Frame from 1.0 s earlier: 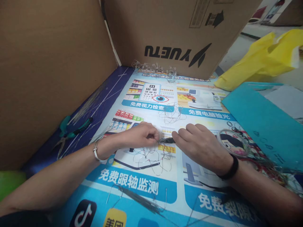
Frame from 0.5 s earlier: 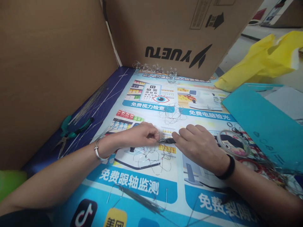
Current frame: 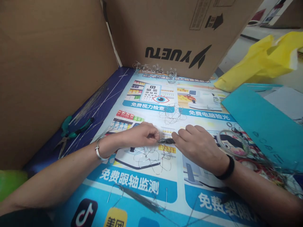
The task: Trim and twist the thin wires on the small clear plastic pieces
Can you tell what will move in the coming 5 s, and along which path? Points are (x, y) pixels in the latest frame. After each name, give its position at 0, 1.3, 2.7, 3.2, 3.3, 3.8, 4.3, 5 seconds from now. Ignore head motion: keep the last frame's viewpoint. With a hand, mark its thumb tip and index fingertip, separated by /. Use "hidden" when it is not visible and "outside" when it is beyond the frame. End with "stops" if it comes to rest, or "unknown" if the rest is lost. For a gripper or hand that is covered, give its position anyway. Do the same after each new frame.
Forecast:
yellow-handled needle-nose pliers: (173, 141) (175, 142) (175, 142) (176, 144) (176, 144) (175, 143) (174, 143) (179, 132)
thin silver wire loop frame: (152, 155) (154, 151) (154, 152) (159, 156) (159, 157) (161, 155) (162, 153) (158, 147)
left hand: (155, 142)/(154, 144) (154, 140)/(157, 141) (157, 140)/(161, 137) (167, 142)/(165, 141) (166, 141)/(165, 141) (165, 136)/(162, 139) (164, 138)/(164, 142) (159, 130)/(159, 133)
right hand: (177, 139)/(176, 138) (175, 143)/(178, 145) (176, 143)/(179, 145) (176, 145)/(179, 146) (176, 145)/(179, 146) (178, 144)/(180, 146) (177, 144)/(179, 146) (177, 135)/(179, 135)

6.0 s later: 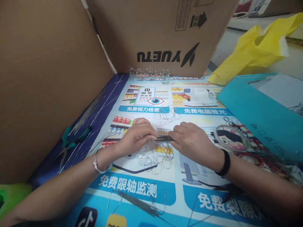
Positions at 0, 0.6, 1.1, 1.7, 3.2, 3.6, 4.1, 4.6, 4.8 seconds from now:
left hand: (157, 137)/(156, 140) (158, 136)/(156, 139) (159, 139)/(156, 141) (158, 139)/(156, 141) (155, 136)/(154, 138) (155, 136)/(154, 138) (156, 135)/(154, 138) (151, 134)/(151, 137) (152, 135)/(152, 137)

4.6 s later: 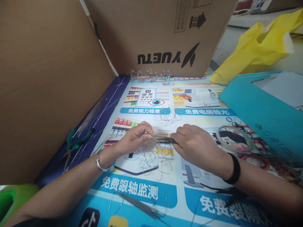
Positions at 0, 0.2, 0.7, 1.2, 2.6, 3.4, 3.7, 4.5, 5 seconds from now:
yellow-handled needle-nose pliers: (171, 141) (172, 141) (171, 144) (171, 143) (170, 144) (171, 143) (175, 138) (179, 147) (181, 146)
right hand: (175, 139)/(177, 143) (175, 141)/(176, 143) (174, 142)/(177, 145) (175, 143)/(176, 145) (174, 144)/(174, 145) (174, 143)/(173, 144) (179, 139)/(181, 141) (184, 146)/(186, 148) (185, 145)/(189, 148)

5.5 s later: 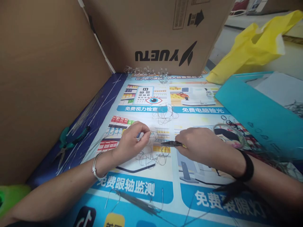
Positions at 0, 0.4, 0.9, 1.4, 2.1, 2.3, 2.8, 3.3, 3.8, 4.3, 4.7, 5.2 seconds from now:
yellow-handled needle-nose pliers: (177, 144) (174, 141) (173, 140) (173, 140) (173, 140) (174, 139) (178, 139) (179, 139) (179, 139) (181, 140) (185, 137) (182, 139)
left hand: (147, 132)/(148, 134) (149, 135)/(150, 138) (153, 137)/(155, 140) (153, 135)/(154, 137) (152, 138)/(161, 138) (152, 136)/(158, 139) (147, 133)/(153, 133) (151, 136)/(155, 137) (152, 138)/(159, 138) (149, 132)/(154, 136) (147, 130)/(151, 132) (147, 128)/(152, 130)
right hand: (180, 143)/(184, 145) (181, 140)/(183, 142) (180, 140)/(181, 145) (181, 140)/(183, 145) (180, 139)/(182, 144) (180, 138)/(182, 143) (179, 139)/(185, 143) (179, 139)/(185, 142) (181, 139)/(186, 141) (181, 144)/(181, 145) (185, 138)/(188, 140) (181, 141)/(184, 137)

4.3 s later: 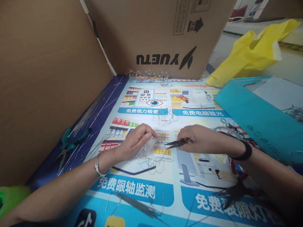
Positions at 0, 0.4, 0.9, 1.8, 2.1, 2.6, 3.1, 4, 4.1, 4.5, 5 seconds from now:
yellow-handled needle-nose pliers: (181, 143) (185, 139) (182, 142) (195, 134) stops
thin silver wire loop frame: (151, 152) (150, 149) (150, 149) (160, 148) (157, 148) (156, 149) (161, 153) (161, 153) stops
left hand: (150, 134)/(155, 138) (147, 132)/(152, 134) (148, 131)/(153, 132) (150, 135)/(154, 136) (148, 134)/(152, 135) (147, 135)/(150, 136) (153, 138)/(154, 141) (155, 140)/(155, 145) stops
right hand: (182, 146)/(182, 147) (186, 140)/(188, 142) (181, 143)/(184, 139) (170, 140)/(165, 140) (167, 143)/(161, 138) (166, 144)/(164, 145) (167, 140)/(161, 140) (167, 142)/(164, 143) (167, 141)/(164, 143) (166, 143)/(164, 145) (166, 143)/(164, 145)

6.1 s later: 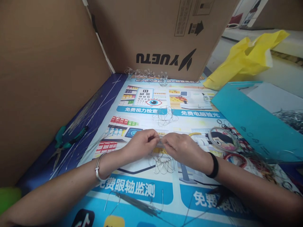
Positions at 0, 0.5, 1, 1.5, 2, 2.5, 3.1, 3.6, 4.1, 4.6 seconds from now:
right hand: (167, 141)/(166, 146) (166, 142)/(165, 146) (168, 141)/(166, 144) (168, 144)/(166, 147) (167, 142)/(164, 143) (166, 141)/(166, 146) (166, 141)/(165, 145) (168, 143)/(167, 142) (170, 143)/(168, 146) (169, 145)/(164, 140)

